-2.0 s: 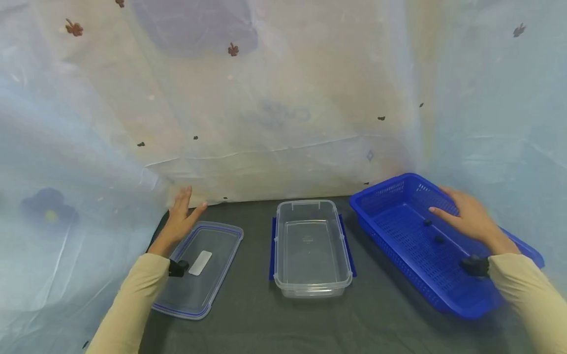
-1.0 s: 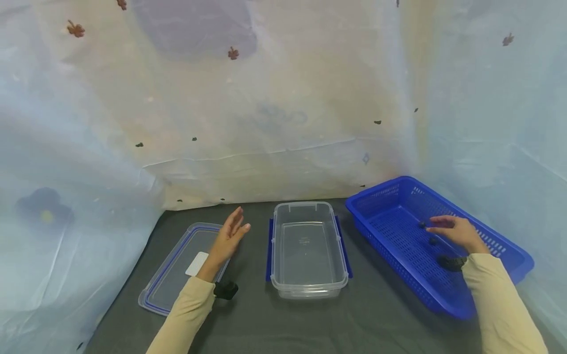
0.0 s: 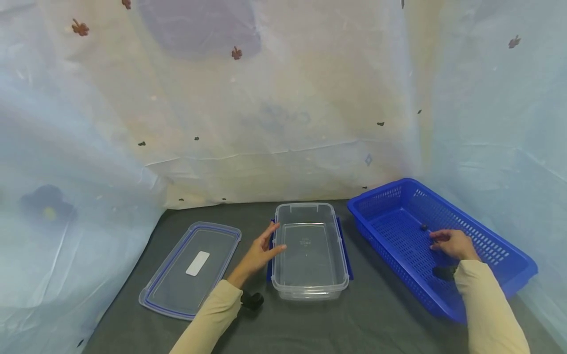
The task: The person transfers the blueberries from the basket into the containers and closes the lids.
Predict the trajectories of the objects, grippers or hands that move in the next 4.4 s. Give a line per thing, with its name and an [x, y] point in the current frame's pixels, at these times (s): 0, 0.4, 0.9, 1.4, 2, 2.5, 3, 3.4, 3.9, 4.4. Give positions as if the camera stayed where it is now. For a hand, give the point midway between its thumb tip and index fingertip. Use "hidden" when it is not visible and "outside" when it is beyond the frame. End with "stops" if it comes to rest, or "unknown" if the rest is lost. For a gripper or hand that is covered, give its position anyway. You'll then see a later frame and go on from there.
dark blueberry: hidden hidden [409, 214] [388, 200] [333, 201] [300, 207] [292, 215] [291, 224] [292, 232] [285, 228]
right hand: [430, 242] [422, 235] [406, 216] [385, 201] [330, 201] [297, 209] [289, 216] [290, 225] [290, 233] [290, 228]

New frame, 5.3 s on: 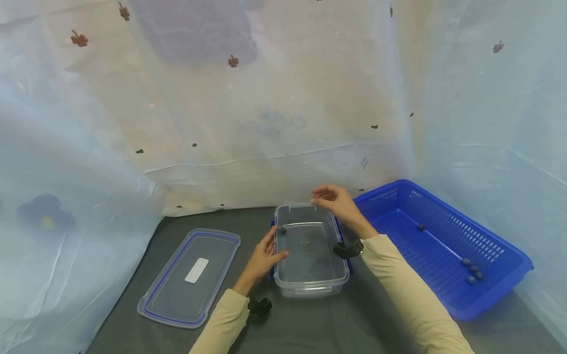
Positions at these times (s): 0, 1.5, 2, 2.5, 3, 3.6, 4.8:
dark blueberry: [421, 227] [421, 227] [421, 227] [421, 227] hidden hidden [404, 203]
right hand: [309, 198] [412, 202] [418, 211] [418, 221] [417, 225] [415, 231] [399, 205]

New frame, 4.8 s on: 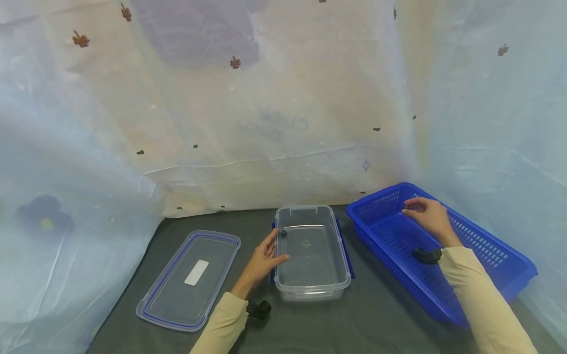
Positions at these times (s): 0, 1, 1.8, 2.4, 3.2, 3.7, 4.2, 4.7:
dark blueberry: [407, 206] [346, 193] [299, 209] [293, 218] [292, 230] stops
right hand: [401, 208] [342, 194] [295, 210] [289, 220] [289, 233] [289, 229] [289, 210] [309, 192]

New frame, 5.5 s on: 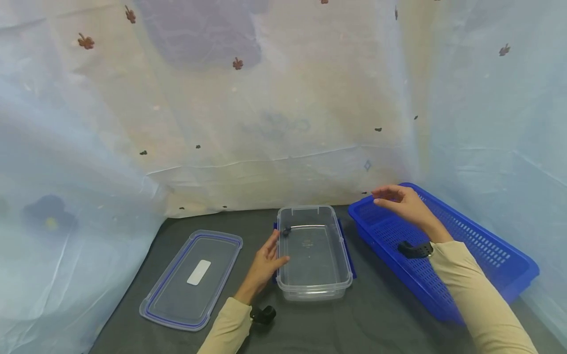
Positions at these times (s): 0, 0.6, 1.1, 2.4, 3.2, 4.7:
dark blueberry: hidden hidden hidden [383, 229] [390, 209] [300, 209]
right hand: [371, 198] [382, 227] [376, 241] [379, 232] [386, 210] [296, 211]

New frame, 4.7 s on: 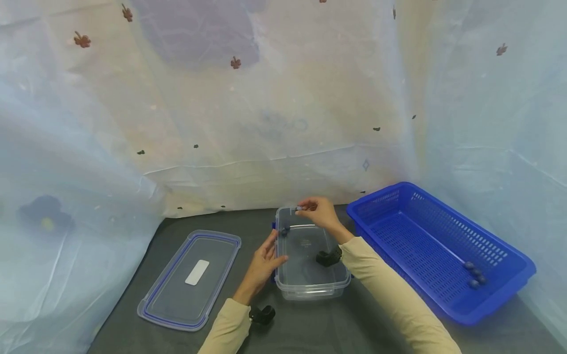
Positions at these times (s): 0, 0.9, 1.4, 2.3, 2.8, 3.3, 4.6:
dark blueberry: [299, 208] [293, 223] [292, 230] stops
right hand: [294, 210] [289, 225] [290, 232] [292, 221] [296, 208] [326, 194] [444, 232]

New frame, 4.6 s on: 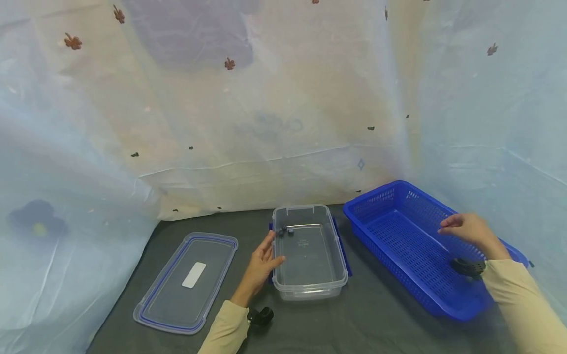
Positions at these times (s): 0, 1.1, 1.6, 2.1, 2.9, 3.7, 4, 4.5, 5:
dark blueberry: hidden hidden hidden hidden [424, 225] [374, 202] [350, 195] [311, 203] [297, 214]

